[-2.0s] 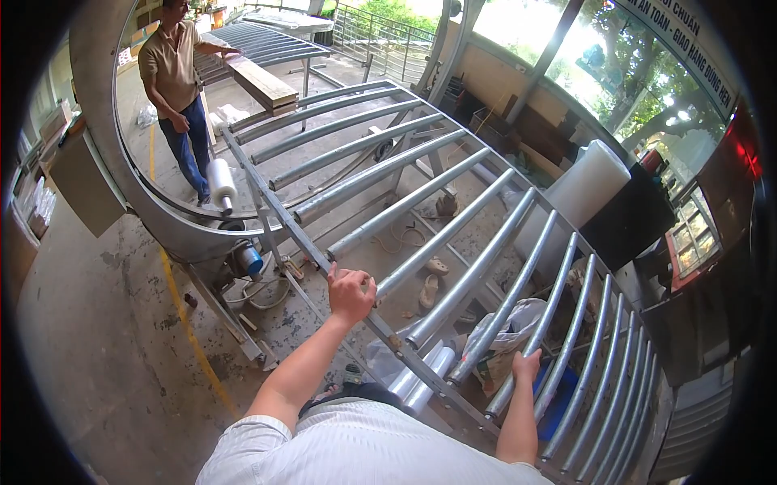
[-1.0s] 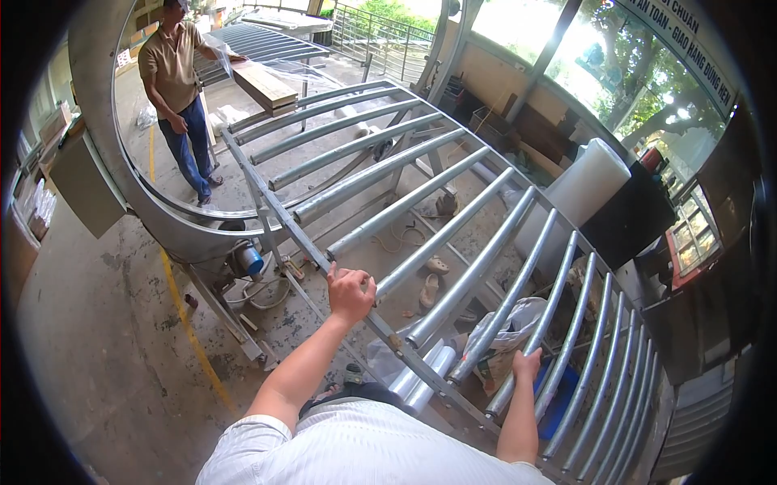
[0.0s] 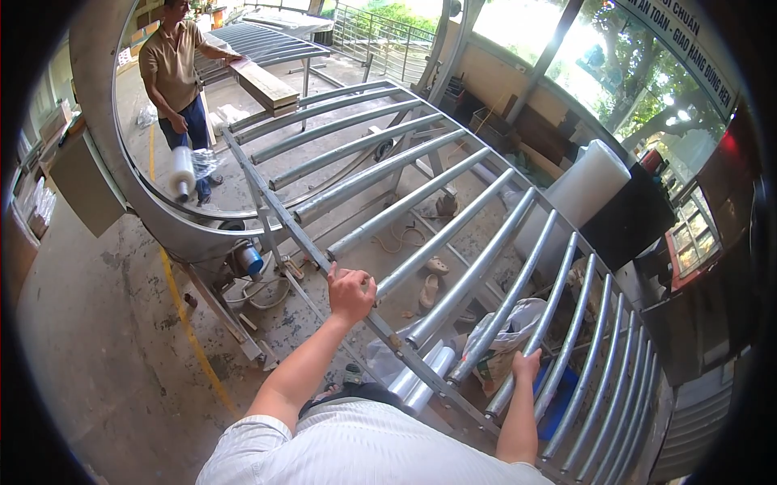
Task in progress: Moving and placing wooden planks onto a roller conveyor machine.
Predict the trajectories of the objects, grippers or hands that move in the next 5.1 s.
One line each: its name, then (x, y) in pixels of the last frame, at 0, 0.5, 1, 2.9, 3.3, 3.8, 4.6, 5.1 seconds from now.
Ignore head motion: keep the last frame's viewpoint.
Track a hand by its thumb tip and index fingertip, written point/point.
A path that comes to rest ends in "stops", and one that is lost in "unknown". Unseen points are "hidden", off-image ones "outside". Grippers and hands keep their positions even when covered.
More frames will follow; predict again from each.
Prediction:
left hand: (371, 280)/(369, 281) (372, 280)/(369, 281) (373, 280)/(370, 280) (373, 280)/(370, 280) (373, 280)/(370, 281) (373, 280)/(370, 281) (302, 455)/(330, 405) (304, 450)/(330, 409)

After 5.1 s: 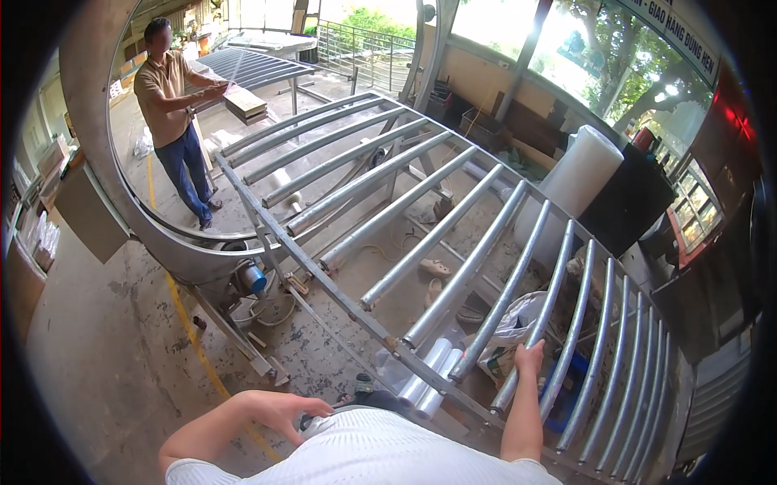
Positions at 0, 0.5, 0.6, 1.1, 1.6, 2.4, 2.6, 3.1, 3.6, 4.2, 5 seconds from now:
left hand: (306, 451)/(332, 410) (302, 448)/(332, 408) (301, 450)/(332, 410) (312, 442)/(336, 400) outside outside (408, 453)/(405, 444) (294, 449)/(304, 419) (315, 452)/(314, 418) (318, 442)/(318, 418) (319, 442)/(318, 417)
right hand: (522, 346)/(544, 340) (522, 346)/(545, 339) (522, 346)/(545, 339) (522, 347)/(544, 340) (523, 346)/(544, 340) (514, 330)/(530, 320) (514, 334)/(530, 325) (523, 345)/(545, 339) stops

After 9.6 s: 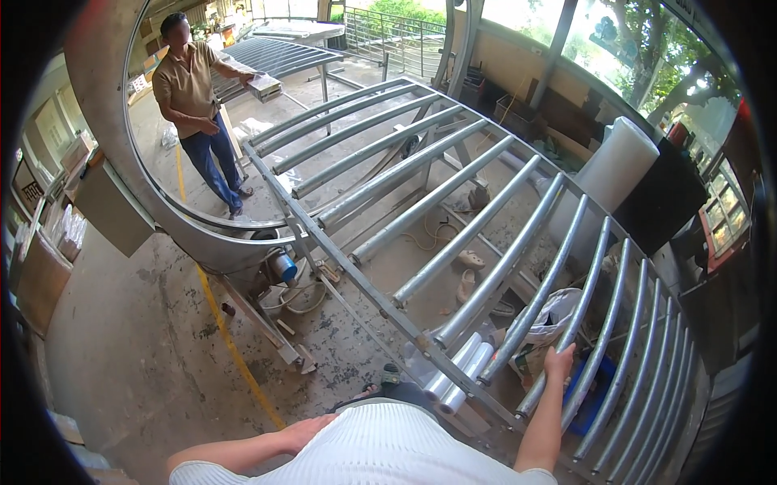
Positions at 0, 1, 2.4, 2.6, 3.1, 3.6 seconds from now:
left hand: (339, 439)/(341, 415) (343, 440)/(345, 416) (342, 443)/(346, 418) (343, 445)/(347, 421) (344, 453)/(345, 426) (376, 483)/(368, 458)

